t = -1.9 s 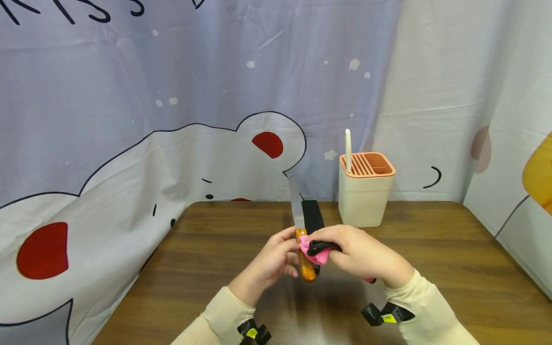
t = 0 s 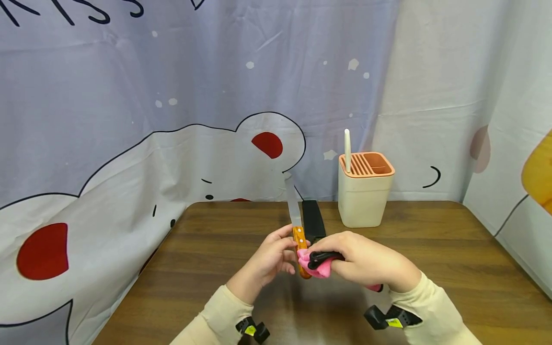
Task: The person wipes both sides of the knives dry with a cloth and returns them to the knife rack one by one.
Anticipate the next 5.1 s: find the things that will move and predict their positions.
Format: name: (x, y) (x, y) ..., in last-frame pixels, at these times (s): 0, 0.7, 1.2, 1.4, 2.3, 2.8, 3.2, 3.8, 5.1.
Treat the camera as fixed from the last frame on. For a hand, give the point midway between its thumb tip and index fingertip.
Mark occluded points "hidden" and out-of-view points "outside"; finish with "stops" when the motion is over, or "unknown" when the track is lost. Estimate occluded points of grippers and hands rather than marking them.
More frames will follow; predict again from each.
knife with orange handle: (298, 228) (306, 231) (298, 228) (297, 227) (295, 229) (301, 232) (300, 237) (305, 239) (322, 255)
pink cloth with black tongs: (318, 263) (319, 229) (314, 251) (314, 258) (322, 266) (324, 265) (325, 264) (331, 253) (329, 233)
left hand: (299, 233) (308, 238) (301, 232) (300, 232) (302, 237) (304, 242) (304, 246) (308, 247) (323, 263)
right hand: (317, 259) (317, 225) (311, 247) (314, 253) (320, 263) (322, 261) (324, 260) (327, 248) (325, 230)

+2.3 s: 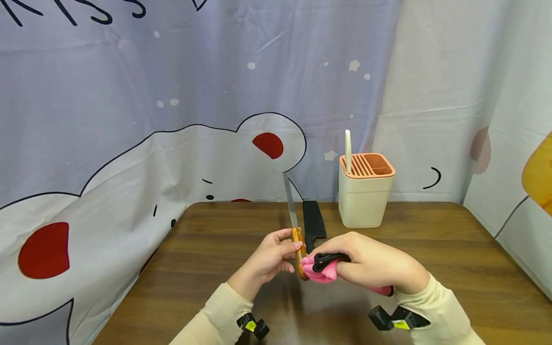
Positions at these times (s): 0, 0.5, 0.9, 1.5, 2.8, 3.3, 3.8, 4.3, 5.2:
knife with orange handle: (296, 229) (302, 232) (301, 237) (306, 239) (322, 255) (322, 259) (329, 261) (329, 263) (326, 260)
pink cloth with black tongs: (323, 266) (325, 265) (325, 264) (332, 254) (330, 233) (333, 249) (346, 212) (337, 225) (337, 246)
left hand: (302, 237) (304, 242) (305, 246) (309, 247) (323, 263) (324, 263) (329, 271) (329, 272) (327, 265)
right hand: (321, 263) (323, 261) (325, 260) (327, 248) (325, 230) (327, 246) (345, 208) (335, 220) (330, 241)

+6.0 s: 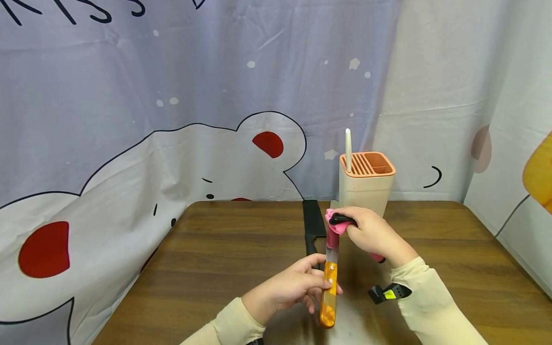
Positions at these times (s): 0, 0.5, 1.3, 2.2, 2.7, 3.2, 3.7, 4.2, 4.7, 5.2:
knife with orange handle: (331, 263) (323, 256) (335, 264) (322, 256) (327, 255) (336, 265) (327, 256) (320, 252) (309, 233) (301, 228)
pink cloth with black tongs: (340, 222) (330, 246) (347, 212) (329, 243) (340, 225) (349, 209) (332, 226) (326, 240) (323, 236) (318, 252)
left hand: (333, 272) (327, 260) (335, 274) (326, 257) (329, 264) (336, 275) (329, 264) (323, 253) (312, 237) (303, 232)
right hand: (338, 218) (325, 243) (346, 208) (324, 239) (337, 217) (349, 205) (331, 222) (323, 233) (321, 230) (315, 246)

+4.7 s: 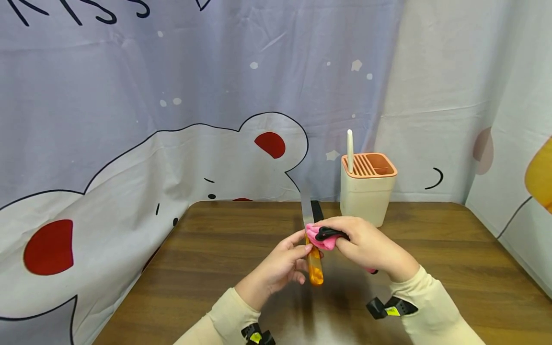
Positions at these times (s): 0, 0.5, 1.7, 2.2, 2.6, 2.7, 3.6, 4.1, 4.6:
pink cloth with black tongs: (324, 236) (319, 251) (319, 236) (318, 253) (320, 265) (320, 267) (318, 243) (317, 259) (320, 272)
left hand: (314, 237) (305, 232) (310, 235) (306, 233) stops
right hand: (323, 230) (317, 246) (318, 229) (316, 247) (318, 259) (319, 261) (315, 237) (316, 253) (318, 266)

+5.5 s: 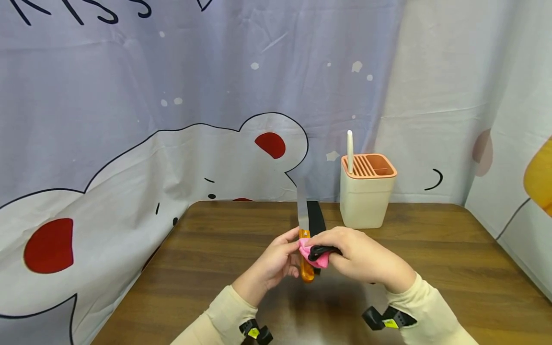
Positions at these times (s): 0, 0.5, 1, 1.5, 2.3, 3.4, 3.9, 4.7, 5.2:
pink cloth with black tongs: (317, 253) (318, 270) (328, 246) (317, 250) (323, 258) (314, 251) (312, 261) (315, 264) (337, 248)
right hand: (314, 248) (316, 264) (321, 237) (314, 244) (321, 251) (311, 245) (311, 255) (315, 258) (334, 242)

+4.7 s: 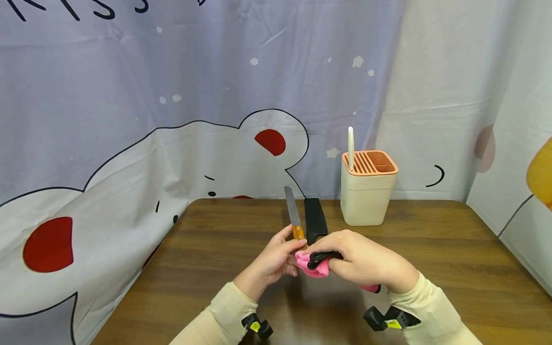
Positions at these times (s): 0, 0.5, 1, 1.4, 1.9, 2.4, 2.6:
knife with orange handle: (297, 226) (297, 227) (300, 227) (299, 224) (294, 217) (298, 207) (302, 201)
pink cloth with black tongs: (316, 263) (338, 247) (425, 243) (442, 254) (442, 260) stops
left hand: (303, 232) (302, 233) (299, 232) (295, 232) (290, 225) (283, 205) (287, 188)
right hand: (316, 257) (335, 240) (405, 233) (417, 252) (406, 229) (391, 181) (389, 180)

